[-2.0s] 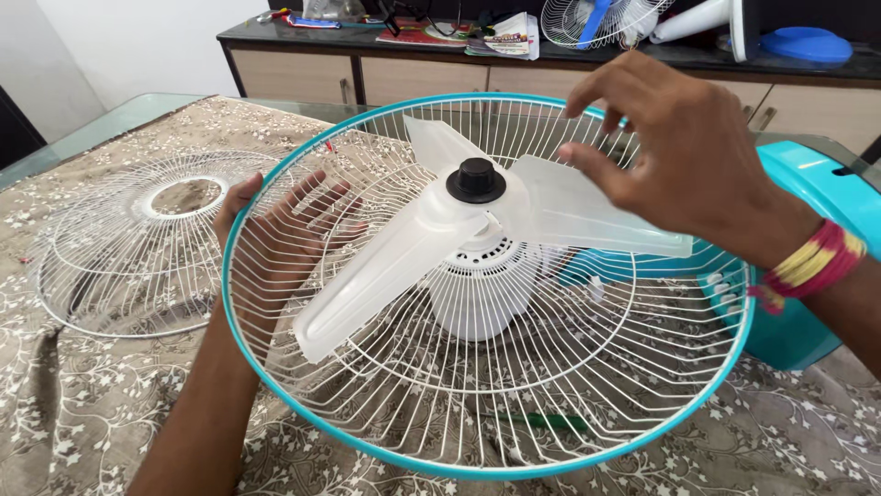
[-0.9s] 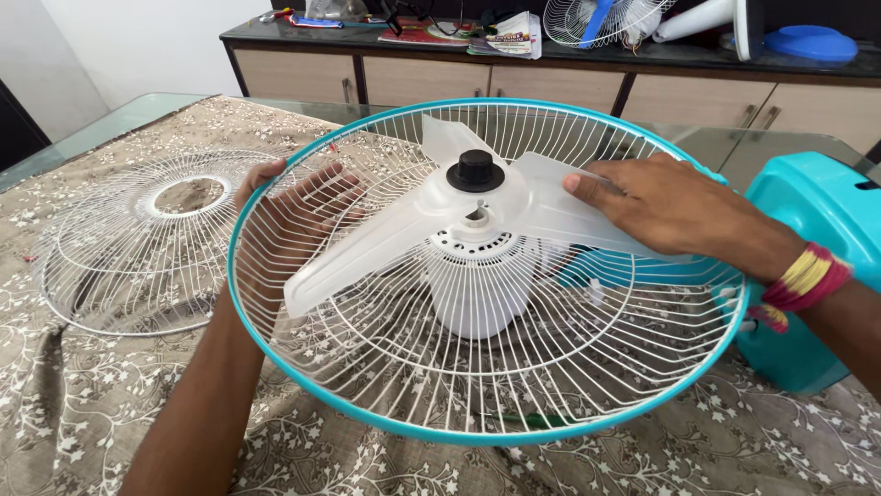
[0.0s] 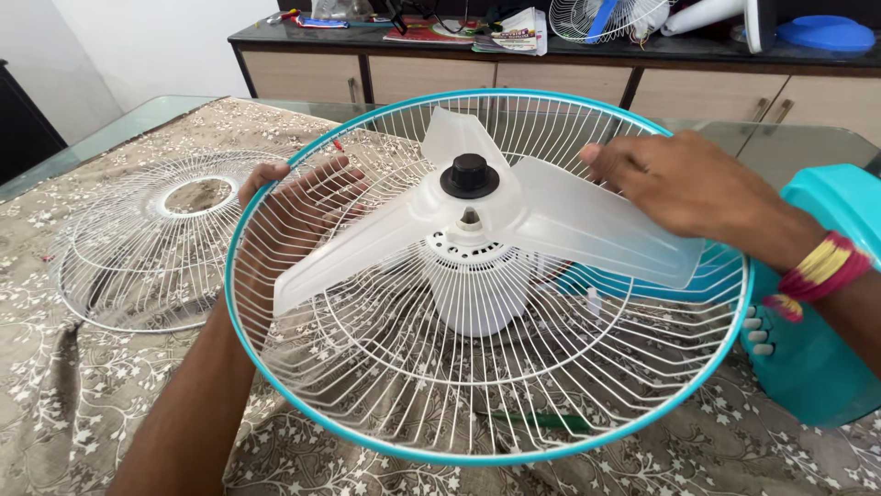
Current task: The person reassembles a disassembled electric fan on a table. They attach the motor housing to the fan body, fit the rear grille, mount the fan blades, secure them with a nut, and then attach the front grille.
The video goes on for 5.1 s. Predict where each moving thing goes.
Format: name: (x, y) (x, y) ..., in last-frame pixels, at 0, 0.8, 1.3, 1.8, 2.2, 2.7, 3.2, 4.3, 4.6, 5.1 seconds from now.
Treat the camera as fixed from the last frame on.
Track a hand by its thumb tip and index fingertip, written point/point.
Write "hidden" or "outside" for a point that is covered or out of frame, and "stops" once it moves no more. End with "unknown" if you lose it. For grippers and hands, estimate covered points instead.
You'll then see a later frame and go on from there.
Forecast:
white wire front grille: (176, 240) (176, 240) (176, 240) (176, 240) (198, 227) (168, 116) outside (460, 188) (456, 219) (444, 241)
left hand: (283, 170)/(344, 166) (271, 271)/(243, 219) (115, 234)/outside (84, 236)/(52, 278) (66, 211)/(71, 243) (42, 121)/(85, 134) (153, 41)/(178, 43) (234, 122)/(267, 145) (255, 131)/(267, 155) (254, 147)/(257, 166)
right hand: (600, 156)/(610, 183) (601, 161)/(619, 179) (610, 158)/(629, 168) (614, 172)/(653, 135) (603, 165)/(641, 137) (614, 155)/(651, 135) (614, 132)/(664, 69) (729, 101)/(682, 109) (692, 145)/(659, 154) (676, 134)/(647, 150)

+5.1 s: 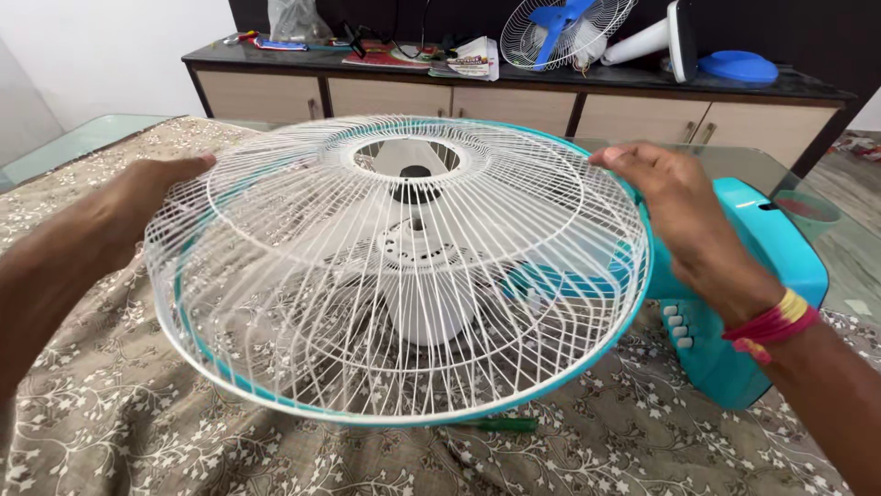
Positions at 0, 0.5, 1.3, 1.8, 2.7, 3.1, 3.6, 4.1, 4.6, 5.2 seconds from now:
white wire front grille: (399, 255) (401, 264) (402, 259) (407, 259) (418, 251) (427, 245) (435, 236) (411, 217) (394, 228) (366, 215)
turquoise table fan with white blades: (432, 282) (432, 282) (432, 282) (432, 282) (428, 283) (429, 282) (436, 277) (422, 264) stops
left hand: (207, 165)/(212, 184) (209, 179)/(213, 196) (201, 162)/(226, 179) (208, 153)/(235, 173) (219, 163)/(242, 174) (210, 155)/(232, 169) (181, 155)/(245, 153) (195, 112)/(257, 127) (268, 114)/(256, 84) (577, 291)/(544, 216)
right hand: (609, 152)/(587, 166) (640, 273)/(593, 170) (641, 223)/(615, 172) (639, 235)/(620, 181) (634, 227)/(613, 179) (641, 221)/(614, 176) (638, 273)/(616, 179) (596, 301)/(599, 182) (617, 266)/(593, 203) (648, 224)/(639, 204)

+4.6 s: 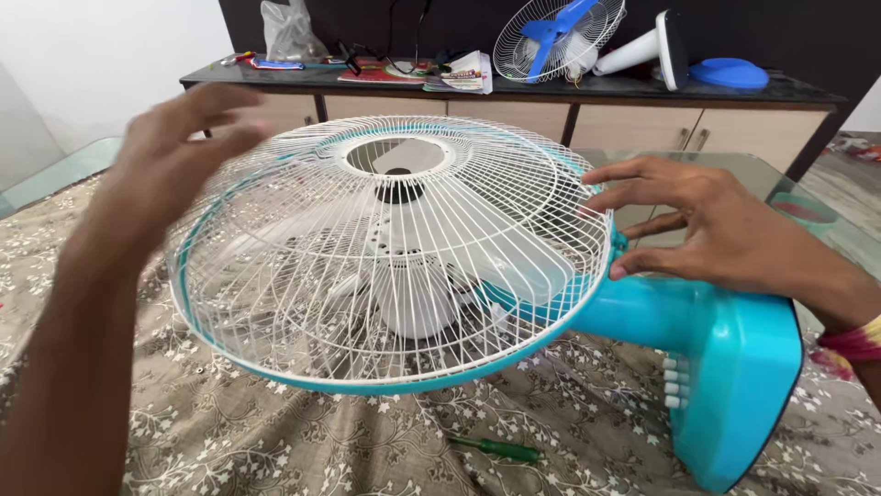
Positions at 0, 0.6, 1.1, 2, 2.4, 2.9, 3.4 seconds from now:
white wire front grille: (392, 241) (370, 231) (375, 234) (389, 235) stops
left hand: (267, 135)/(256, 106) (571, 299)/(537, 227) (236, 117)/(162, 65) (194, 172)/(225, 193) (188, 181)/(223, 191) (201, 191)/(231, 198) (197, 183)/(229, 190)
right hand: (610, 274)/(584, 214) (638, 233)/(630, 214) (606, 201)/(595, 166) (580, 184)/(573, 153) (587, 175)/(586, 155) (597, 176)/(588, 157) (658, 335)/(665, 326)

